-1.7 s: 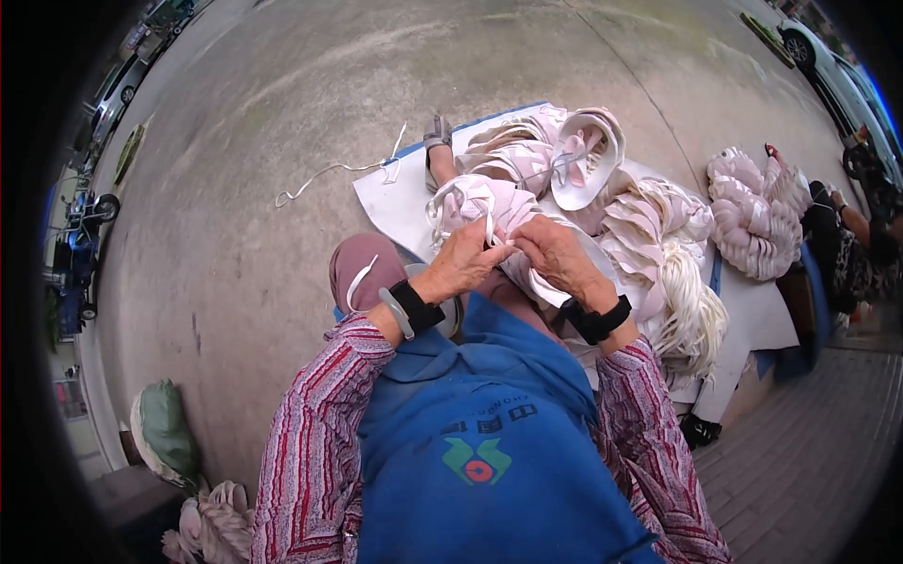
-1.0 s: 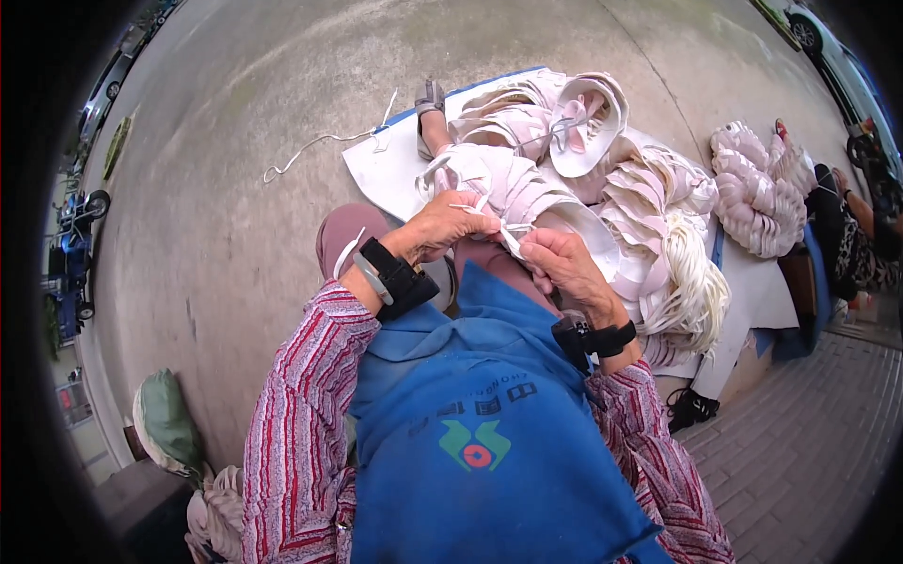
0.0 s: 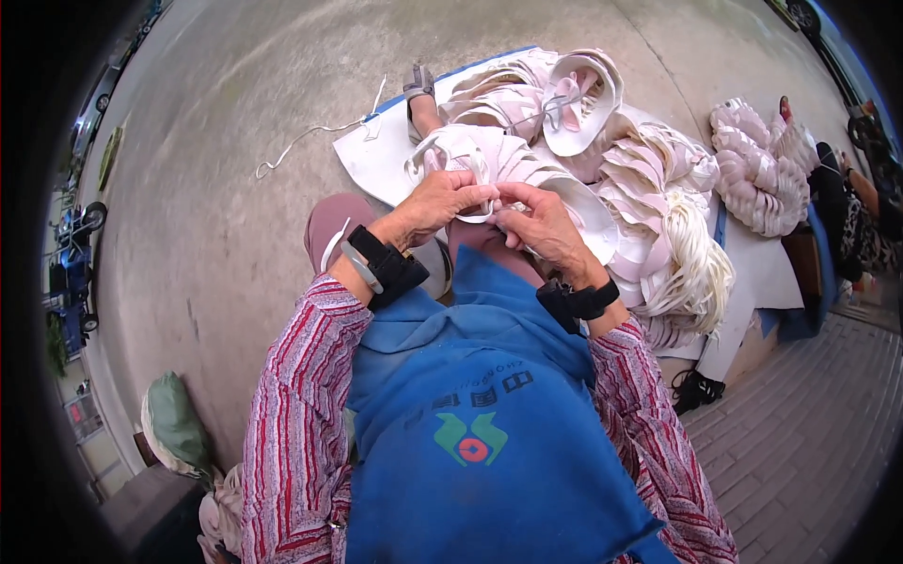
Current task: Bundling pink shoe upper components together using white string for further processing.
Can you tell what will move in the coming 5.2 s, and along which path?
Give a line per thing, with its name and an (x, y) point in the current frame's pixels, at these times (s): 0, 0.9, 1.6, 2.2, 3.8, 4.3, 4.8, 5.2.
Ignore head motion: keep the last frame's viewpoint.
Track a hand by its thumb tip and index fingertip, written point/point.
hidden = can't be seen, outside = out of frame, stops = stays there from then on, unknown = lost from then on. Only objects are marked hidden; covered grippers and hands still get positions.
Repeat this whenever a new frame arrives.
bundle of pink shoe uppers: (501, 164) (506, 164) (516, 166) (518, 167) (516, 163) (510, 157) (524, 160) (525, 173)
white tying string: (483, 211) (507, 200) (505, 210) (510, 205) (518, 196) (500, 197) (496, 186) (493, 190)
left hand: (491, 189)/(495, 194) (485, 178)/(491, 186) (496, 196)/(495, 208) (497, 192)/(499, 205) (495, 174)/(503, 184) (510, 194)/(502, 210) (498, 194)/(498, 208) (483, 189)/(487, 204)
right hand: (501, 210)/(493, 192) (537, 180)/(512, 185) (521, 197)/(510, 209) (534, 194)/(525, 200) (575, 171)/(548, 187) (519, 163)/(507, 189) (499, 197)/(501, 175) (508, 202)/(505, 193)

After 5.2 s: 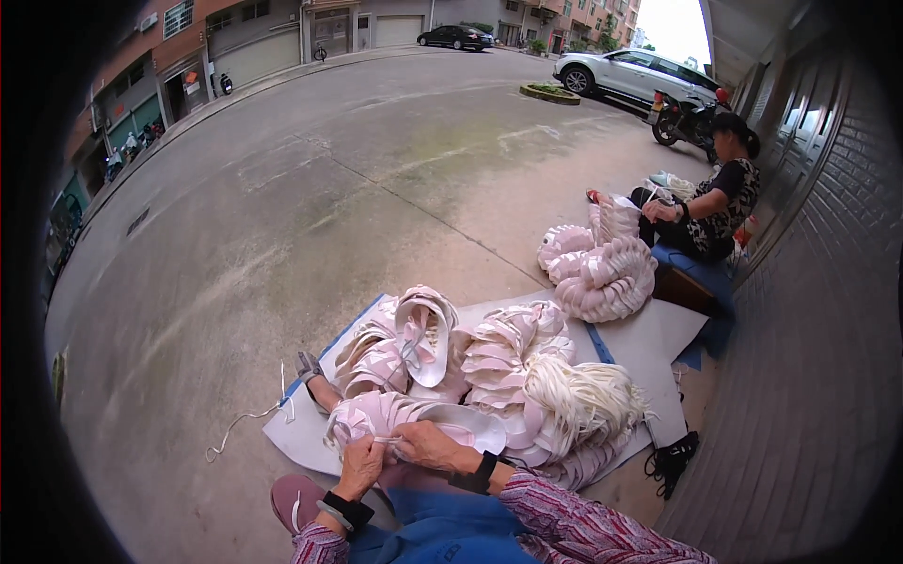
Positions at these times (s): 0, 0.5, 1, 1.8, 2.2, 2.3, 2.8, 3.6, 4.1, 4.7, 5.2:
white tying string: (387, 440) (398, 455) stops
left hand: (381, 441)/(389, 450) (398, 458)/(395, 461) stops
right hand: (399, 444)/(395, 439) (412, 466)/(418, 472) (418, 467)/(419, 472) (411, 456)/(404, 451) (408, 455)/(410, 459) (408, 457)/(412, 463) (404, 462)/(408, 464) (403, 450)/(403, 457) (399, 453)/(399, 462) (401, 448)/(398, 455) (406, 454)/(404, 460)

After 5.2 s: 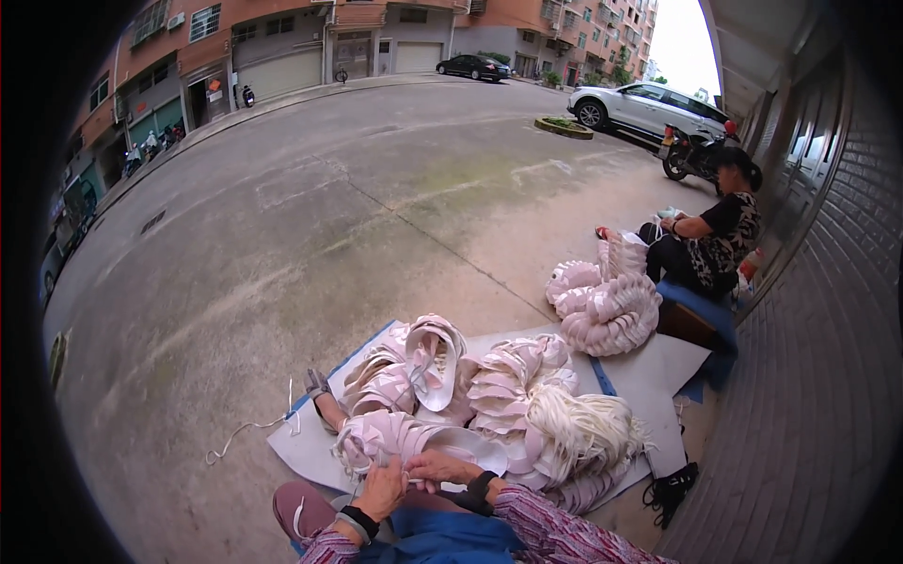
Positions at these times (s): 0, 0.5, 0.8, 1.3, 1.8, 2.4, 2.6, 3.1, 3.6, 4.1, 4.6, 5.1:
right hand: (410, 474)/(407, 479) (404, 475)/(406, 484) (404, 472)/(398, 478) (407, 474)/(397, 478) (407, 475)/(398, 481) (410, 472)/(405, 478) (407, 479)/(397, 482) (413, 471)/(415, 477) (407, 464)/(406, 464) (408, 466)/(404, 467) (413, 463)/(411, 463) (413, 454)/(411, 454)

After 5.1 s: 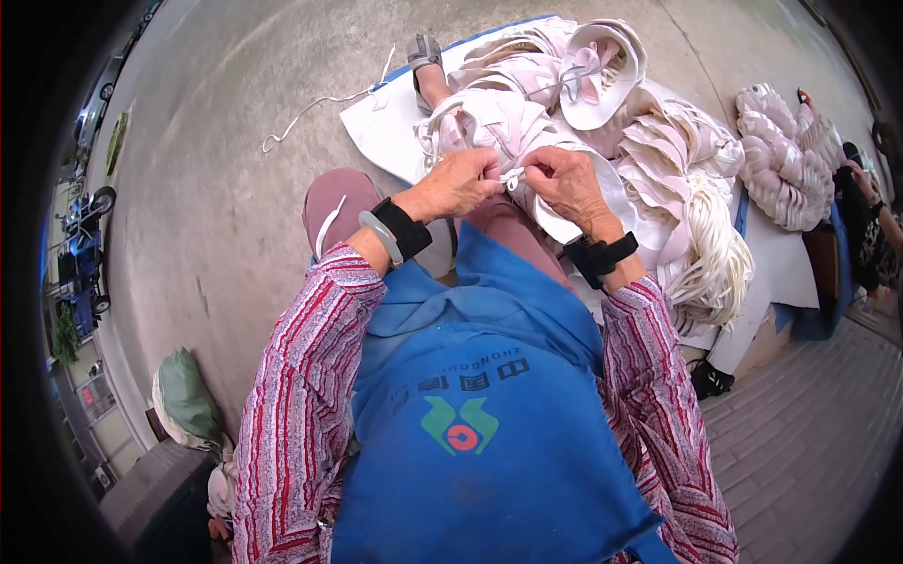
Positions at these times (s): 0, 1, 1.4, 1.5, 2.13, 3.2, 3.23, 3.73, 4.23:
bundle of pink shoe uppers: (515, 138) (519, 136) (521, 139) (521, 140) (523, 141) (519, 141) (519, 139) (526, 142) (550, 164)
left hand: (499, 188)/(489, 183) (515, 179)/(503, 189) (516, 172)/(502, 189) (517, 175)/(503, 190) (510, 177)/(498, 192) (505, 185)/(506, 194) (507, 184)/(507, 193) (506, 172)/(496, 183) (485, 170)/(485, 173)
right hand: (533, 171)/(530, 169) (526, 177)/(520, 172) (522, 173)/(517, 170) (522, 174)/(516, 172) (520, 174)/(515, 173) (527, 174)/(522, 173) (529, 174)/(523, 173) (522, 175)/(519, 175) (500, 187)/(498, 170)

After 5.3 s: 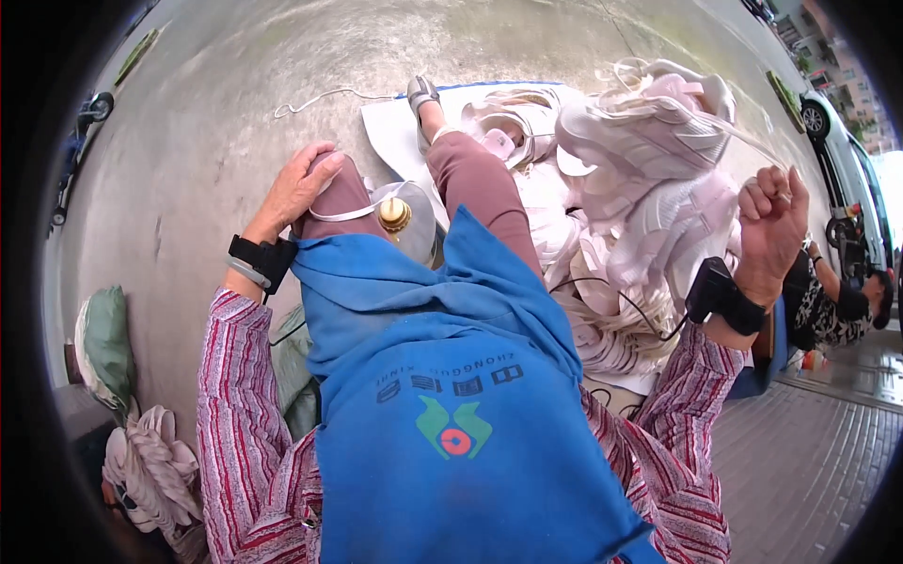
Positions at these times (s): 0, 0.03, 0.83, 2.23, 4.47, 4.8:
bundle of pink shoe uppers: (652, 162) (651, 162) (741, 305) (653, 409) (488, 86) (416, 45)
white tying string: (734, 134) (735, 136) (818, 329) hidden (505, 75) (430, 57)
left hand: (335, 165)/(327, 149) (337, 165)/(330, 147) (329, 181)/(328, 151) (329, 169)/(328, 147) (312, 205)/(307, 177) (310, 210)/(304, 184)
right hand: (781, 166)/(766, 178) (796, 173)/(781, 184) (834, 367)/(822, 367) (687, 439)/(681, 439) (528, 47)/(533, 57) (460, 53)/(468, 60)

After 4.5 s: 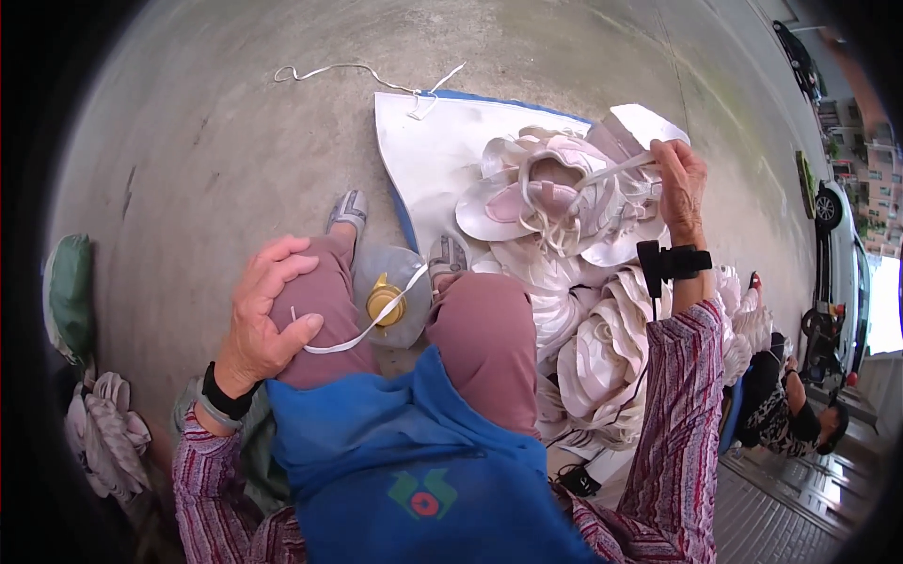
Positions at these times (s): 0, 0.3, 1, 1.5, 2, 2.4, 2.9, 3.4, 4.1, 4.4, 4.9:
bundle of pink shoe uppers: (593, 183) (519, 71) (461, 161) stops
white tying string: (614, 169) (526, 93) (505, 173) (501, 174) (501, 174) hidden hidden hidden hidden hidden hidden
flat white lace: (374, 323) (374, 323) (374, 323) (374, 323) (337, 395) (341, 379) (474, 393) (629, 470) (587, 431) (540, 432) (489, 435)
left hand: (315, 321)/(307, 264) (312, 329)/(302, 272) (313, 345)/(302, 291) (317, 330)/(314, 280) (232, 403)/(298, 378) (141, 407)/(184, 399) (119, 372)/(145, 356) (245, 318)/(278, 313) (330, 379)/(341, 382) (332, 368)/(344, 374) (320, 372)/(334, 377)
right hand: (656, 145)/(653, 159) (570, 108)/(574, 119) (511, 175)/(514, 175) (540, 199)/(539, 191) (402, 394)/(375, 354) (503, 358)/(492, 339) (798, 332)/(791, 308) (796, 445)/(788, 434) outside/(604, 558) outside outside

